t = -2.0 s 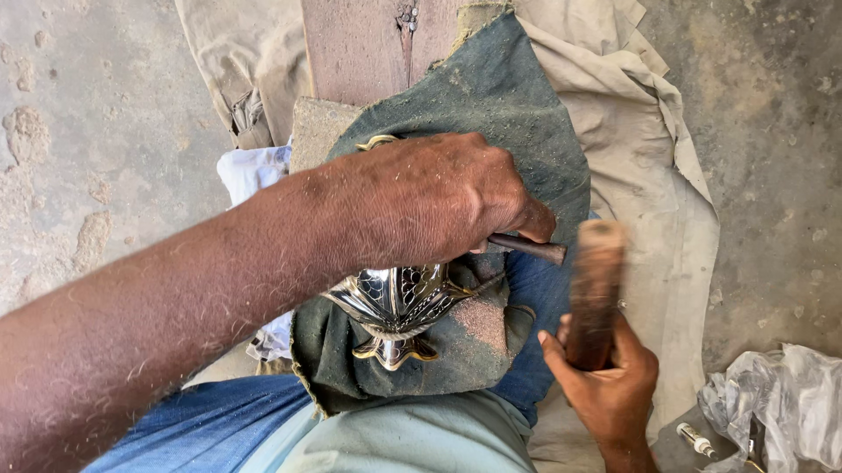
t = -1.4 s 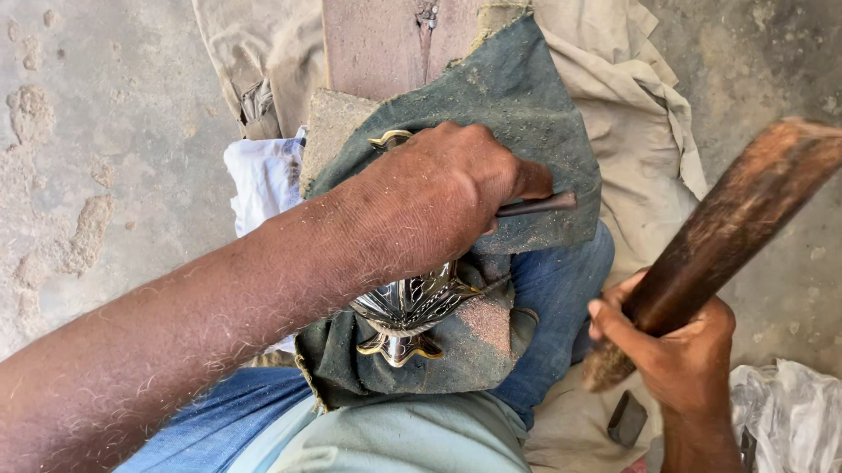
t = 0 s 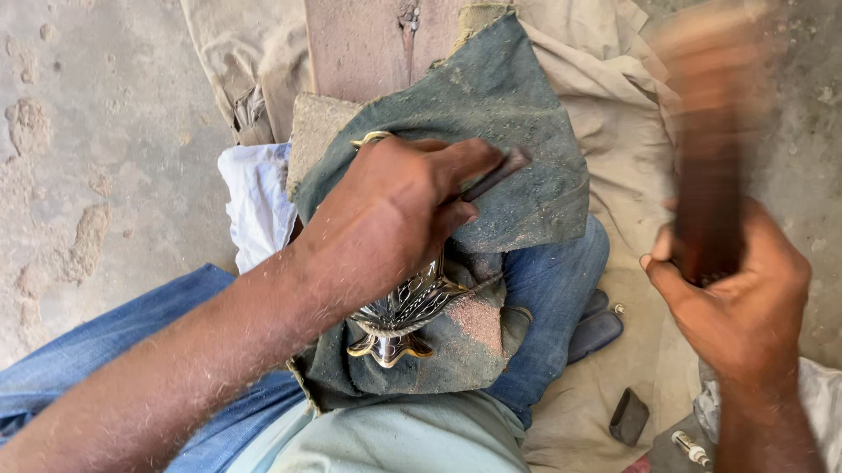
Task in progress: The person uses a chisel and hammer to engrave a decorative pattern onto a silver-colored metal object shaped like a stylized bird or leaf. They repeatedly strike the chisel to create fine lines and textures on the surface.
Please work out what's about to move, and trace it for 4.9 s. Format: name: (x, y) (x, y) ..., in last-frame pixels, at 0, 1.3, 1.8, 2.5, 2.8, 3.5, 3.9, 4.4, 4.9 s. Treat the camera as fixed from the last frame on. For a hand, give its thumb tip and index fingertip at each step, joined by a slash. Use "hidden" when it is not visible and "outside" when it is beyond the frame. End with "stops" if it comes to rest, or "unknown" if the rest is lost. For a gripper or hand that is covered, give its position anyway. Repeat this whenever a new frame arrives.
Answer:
small metal chisel: (489, 179) (521, 255) (521, 279) (520, 274) (520, 269) (518, 264) (507, 254) (525, 205) (456, 172)
wooden mallet stick: (710, 171) (600, 343) (559, 351) (569, 331) (624, 365) (617, 353) (647, 346) (612, 325) (714, 229)
left hand: (472, 213)/(508, 157) (500, 239)/(549, 248) (512, 257)/(547, 277) (518, 244)/(512, 258) (520, 240)/(528, 260) (516, 229)/(515, 258) (497, 239)/(535, 249) (493, 208)/(536, 203) (456, 208)/(447, 168)
right hand: (657, 252)/(684, 209) (529, 381)/(558, 353) (520, 378)/(541, 374) (515, 368)/(536, 357) (525, 369)/(547, 357) (523, 369)/(549, 352) (537, 365)/(556, 352) (529, 359)/(546, 343) (601, 301)/(636, 255)

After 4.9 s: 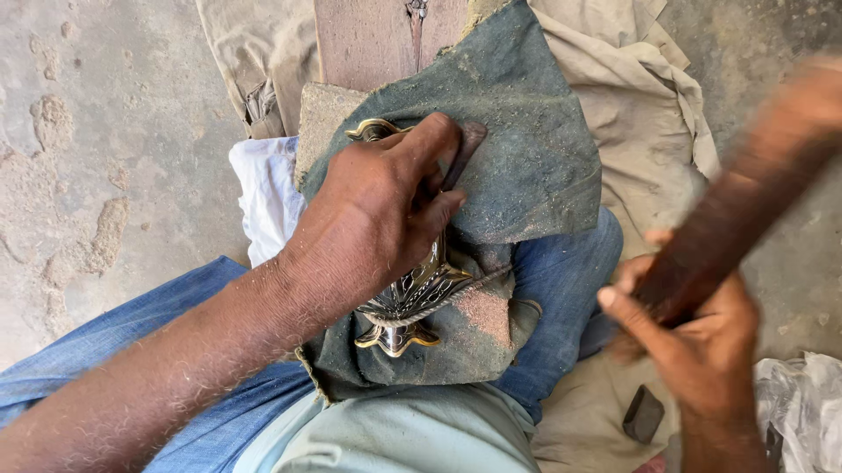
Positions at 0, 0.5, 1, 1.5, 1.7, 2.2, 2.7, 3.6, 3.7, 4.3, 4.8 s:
small metal chisel: (457, 164) (470, 153) (499, 167) (504, 184) (499, 184) (465, 141) (456, 141) (413, 140) (411, 138) (420, 143) (461, 142)
wooden mallet stick: (730, 217) (739, 153) (709, 251) (705, 201) (642, 227) (757, 125) (653, 95) (808, 75) (662, 54) (578, 89) (626, 127)
left hand: (458, 201)/(447, 160) (476, 187)/(489, 129) (483, 208)/(527, 139) (491, 216)/(555, 158) (485, 216)/(542, 161) (462, 176)/(479, 114) (450, 188)/(456, 119) (438, 173)/(397, 152) (439, 171)/(400, 148) (443, 177)/(404, 156) (457, 185)/(454, 129)
right hand: (611, 294)/(648, 245) (685, 253)/(741, 203) (614, 308)/(656, 246) (637, 276)/(682, 224) (645, 280)/(678, 217) (668, 202)/(709, 161) (659, 189)/(669, 122) (687, 137)/(712, 65) (695, 129)/(708, 59) (660, 133)/(623, 58) (676, 199)/(665, 105)

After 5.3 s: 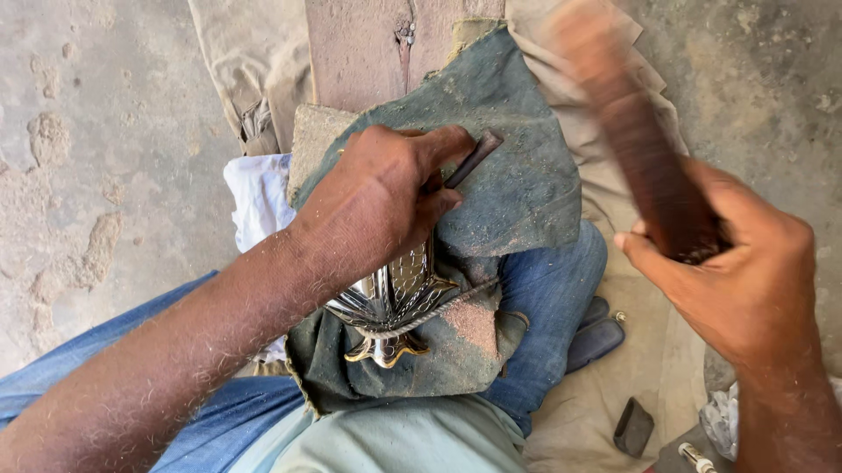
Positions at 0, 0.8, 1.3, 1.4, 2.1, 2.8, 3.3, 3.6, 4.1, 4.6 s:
small metal chisel: (466, 166) (503, 197) (504, 218) (504, 218) (505, 225) (487, 161) (484, 160) (479, 166) (471, 149) (453, 135)
wooden mallet stick: (641, 145) (682, 243) (621, 323) (595, 330) (610, 323) (628, 285) (619, 223) (636, 204) (657, 158) (601, 148)
left hand: (460, 202)/(471, 147) (480, 221)/(506, 188) (481, 242)/(543, 206) (477, 241)/(546, 208) (478, 236)/(542, 209) (467, 198)/(507, 136) (466, 198)/(498, 138) (457, 198)/(503, 140) (445, 180)/(483, 123) (448, 176)/(454, 106)
right hand: (634, 243)/(663, 173) (597, 304)/(627, 267) (552, 365)/(587, 319) (537, 370)/(567, 327) (550, 367)/(569, 339) (578, 320)/(603, 278) (584, 279)/(613, 218) (590, 266)/(607, 223) (602, 236)/(617, 186) (622, 222)/(634, 143)

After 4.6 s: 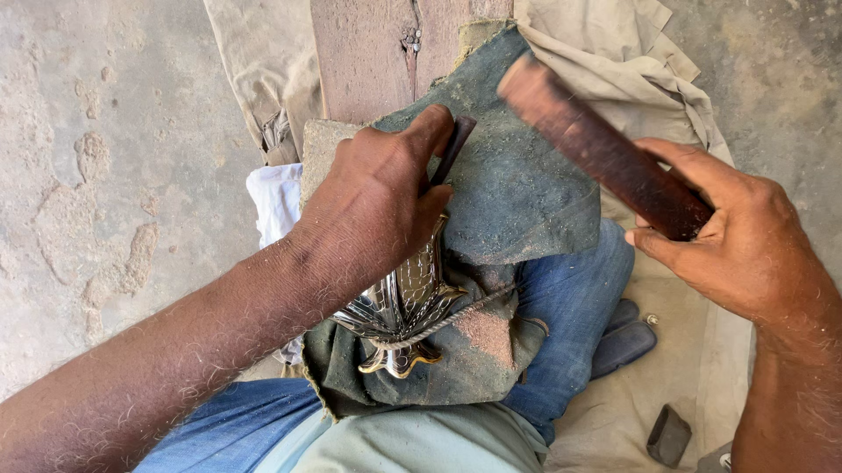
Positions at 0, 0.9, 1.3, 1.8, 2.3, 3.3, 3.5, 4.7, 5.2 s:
small metal chisel: (447, 155) (475, 173) (484, 184) (499, 220) (487, 217) (479, 204) (483, 204) (301, 303) (299, 398)
wooden mallet stick: (610, 155) (729, 170) (595, 232) (591, 281) (640, 308) (589, 241) (595, 243) (606, 339) (612, 328)
left hand: (445, 195)/(446, 126) (458, 209)/(489, 149) (463, 216)/(501, 159) (476, 221)/(518, 212) (463, 240)/(518, 192) (460, 230)/(502, 179) (462, 227)/(506, 180) (330, 343)/(309, 313) (343, 400)/(330, 365)
right hand: (637, 232)/(645, 149) (641, 240)/(682, 169) (592, 296)/(606, 235) (554, 334)/(586, 294) (581, 341)/(614, 299) (573, 311)/(598, 257) (572, 311)/(587, 275) (570, 342)/(589, 318) (573, 326)/(590, 308)

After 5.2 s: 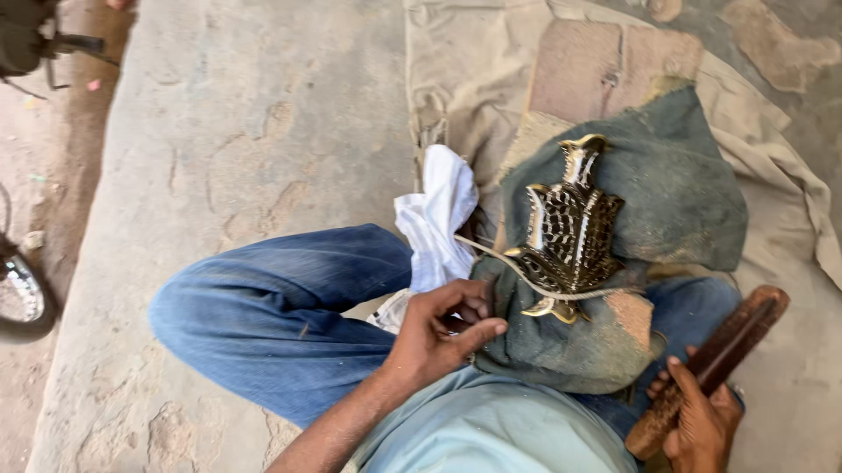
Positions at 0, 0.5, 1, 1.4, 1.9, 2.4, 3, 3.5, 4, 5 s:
small metal chisel: (457, 319) (479, 254) (548, 187) (568, 154) (644, 122) (637, 122) (642, 121) (646, 140) (564, 106) (649, 239)
wooden mallet stick: (710, 371) (714, 357) (716, 396) (727, 395) outside outside (789, 137) (800, 133) (776, 332) outside
left hand: (500, 329)/(491, 299) (490, 283)/(483, 255) (553, 219)/(555, 193) (576, 190)/(569, 163) (636, 163)/(643, 117) (637, 157)/(642, 118) (636, 156)/(661, 105) (637, 176)/(665, 126) (561, 149)/(569, 99) (633, 259)/(675, 215)
right hand: (669, 360)/(687, 350) (658, 357)/(688, 354) (682, 381)/(699, 369) (696, 379)/(706, 364) (799, 320)/outside outside outside (736, 195)/(778, 156) (681, 296)/(715, 289) (763, 369)/(817, 314)

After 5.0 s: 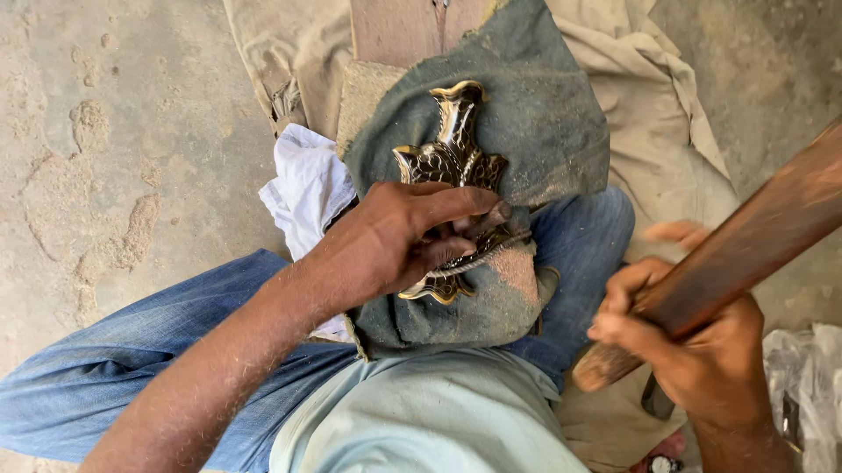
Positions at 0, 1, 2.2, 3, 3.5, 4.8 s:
wooden mallet stick: (717, 269) (625, 255) (585, 259) (690, 224) (647, 247) (644, 240)
left hand: (473, 247)/(499, 195) (475, 254)/(498, 213) (470, 246)/(495, 205) stops
right hand: (606, 318)/(639, 256) (597, 321)/(621, 296) (587, 307)/(609, 286) (603, 306)/(620, 274) (595, 300)/(615, 289) (621, 287)/(644, 261)

